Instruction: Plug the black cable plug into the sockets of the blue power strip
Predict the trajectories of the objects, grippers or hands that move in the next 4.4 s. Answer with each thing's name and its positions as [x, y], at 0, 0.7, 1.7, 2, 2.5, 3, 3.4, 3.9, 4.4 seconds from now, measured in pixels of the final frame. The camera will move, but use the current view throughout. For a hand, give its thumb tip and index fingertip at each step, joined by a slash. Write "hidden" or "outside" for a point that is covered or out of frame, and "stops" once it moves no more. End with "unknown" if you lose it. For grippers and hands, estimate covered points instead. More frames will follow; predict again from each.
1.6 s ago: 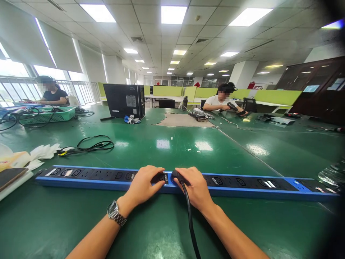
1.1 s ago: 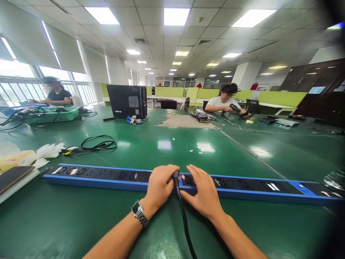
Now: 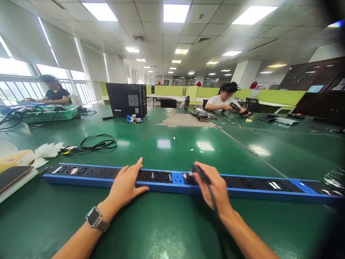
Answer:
black power plug with cable: [197, 170] [215, 178] [181, 176] [175, 176] [179, 177] [218, 178] [215, 179] [186, 167] [144, 176]
left hand: [147, 185]/[144, 157] [200, 189]/[199, 165] [182, 181]/[183, 173] [176, 180]/[177, 174] [178, 191]/[178, 167] [182, 191]/[181, 173] [193, 186]/[192, 170] [179, 171]/[184, 160] [144, 179]/[149, 169]
right hand: [195, 174]/[194, 165] [214, 181]/[210, 172] [201, 184]/[200, 170] [180, 183]/[175, 167] [183, 183]/[177, 175] [222, 183]/[218, 175] [216, 189]/[216, 172] [214, 191]/[218, 174] [208, 189]/[212, 174]

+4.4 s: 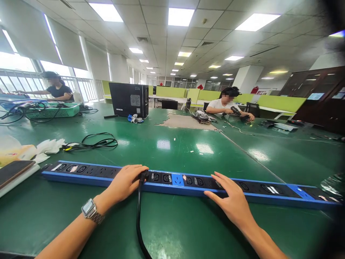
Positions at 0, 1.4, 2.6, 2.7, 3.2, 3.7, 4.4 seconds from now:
black power plug with cable: [144, 176] [180, 180] [204, 175] [215, 178] [220, 183] [178, 175] [178, 178]
left hand: [144, 178]/[149, 169] [180, 186]/[186, 174] [145, 185]/[144, 157] [148, 185]/[146, 158] [216, 189]/[217, 175] [175, 180]/[179, 172] [174, 192]/[177, 174]
right hand: [205, 191]/[210, 176] [180, 187]/[188, 170] [201, 178]/[200, 170] [213, 182]/[211, 173] [210, 192]/[221, 171] [209, 190]/[216, 173] [183, 183]/[176, 174]

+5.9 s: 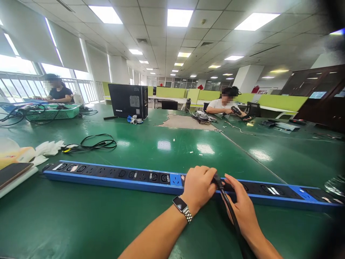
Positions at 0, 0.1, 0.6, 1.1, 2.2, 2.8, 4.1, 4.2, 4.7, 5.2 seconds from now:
black power plug with cable: [217, 179] [204, 165] [177, 176] [182, 170] [225, 173] [139, 173] [177, 172] [177, 176] [183, 175] [133, 173]
left hand: [216, 180]/[216, 172] [207, 168]/[203, 158] [180, 182]/[177, 174] [179, 196]/[173, 160] [216, 174]/[221, 166] [136, 176]/[141, 169] [142, 183]/[142, 165] [141, 183]/[142, 166] [175, 174]/[182, 163] [137, 173]/[138, 167]
right hand: [224, 189]/[224, 175] [222, 189]/[222, 176] [209, 188]/[208, 177] [187, 175]/[183, 164] unknown

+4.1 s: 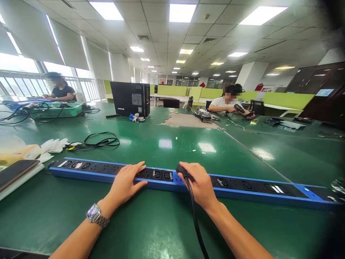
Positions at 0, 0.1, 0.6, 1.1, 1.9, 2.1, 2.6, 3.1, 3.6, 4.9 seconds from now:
black power plug with cable: [181, 170] [181, 174] [187, 173] [138, 170] [143, 171] [185, 156] [213, 180] [208, 168] [181, 178] [217, 183]
left hand: [146, 181]/[146, 163] [146, 181]/[146, 164] [179, 172]/[186, 161] [141, 171]/[142, 165] [148, 184]/[145, 155] [148, 183]/[145, 154] [154, 183]/[153, 158] [205, 168]/[210, 161] [180, 179]/[188, 172] [180, 189]/[179, 165]
right hand: [183, 172]/[179, 163] [181, 176]/[178, 168] [179, 186]/[186, 163] [179, 184]/[184, 164] [146, 172]/[142, 160] [183, 164]/[182, 152] [214, 185]/[210, 173] [211, 191]/[218, 173] [210, 192]/[216, 173] [213, 186]/[212, 173]

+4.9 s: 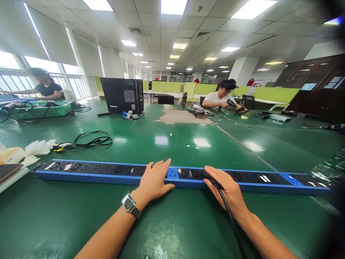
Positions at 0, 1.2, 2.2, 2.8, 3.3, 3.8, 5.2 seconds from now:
black power plug with cable: [209, 177] [138, 172] [173, 173] [136, 169] [139, 169] [198, 164] [211, 176]
left hand: [173, 185]/[172, 162] [140, 177]/[141, 157] [155, 181]/[153, 158] [139, 168]/[140, 160] [138, 173]/[141, 163] [143, 180]/[141, 157] [207, 172]/[213, 166]
right hand: [206, 181]/[205, 168] [185, 183]/[188, 166] [173, 174]/[169, 166] [171, 182]/[176, 158] [144, 179]/[145, 160] [191, 166]/[191, 158] [206, 186]/[210, 169]

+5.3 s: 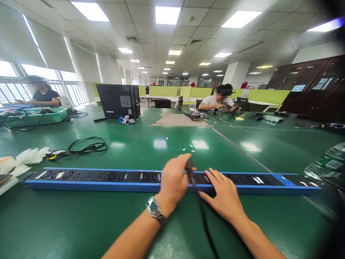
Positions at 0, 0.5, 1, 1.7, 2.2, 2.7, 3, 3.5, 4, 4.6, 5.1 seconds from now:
black power plug with cable: [189, 164] [168, 178] [183, 169] [201, 180] [170, 170] [167, 178] [173, 173] [203, 177] [206, 182] [126, 170] [132, 178]
left hand: [186, 169]/[189, 160] [167, 183]/[170, 172] [163, 189]/[161, 165] [183, 190]/[182, 170] [173, 172]/[175, 164] [164, 185]/[168, 168] [161, 190]/[160, 167] [167, 187]/[165, 168] [202, 182]/[208, 174] [135, 170]/[135, 164] [135, 182]/[136, 168]
right hand: [200, 191]/[204, 173] [198, 190]/[204, 173] [180, 172]/[179, 164] [199, 185]/[201, 169] [198, 189]/[204, 171] [174, 187]/[174, 168] [171, 175]/[171, 167] [200, 180]/[198, 173] [201, 191]/[204, 174] [198, 190]/[204, 173] [190, 187]/[196, 171]

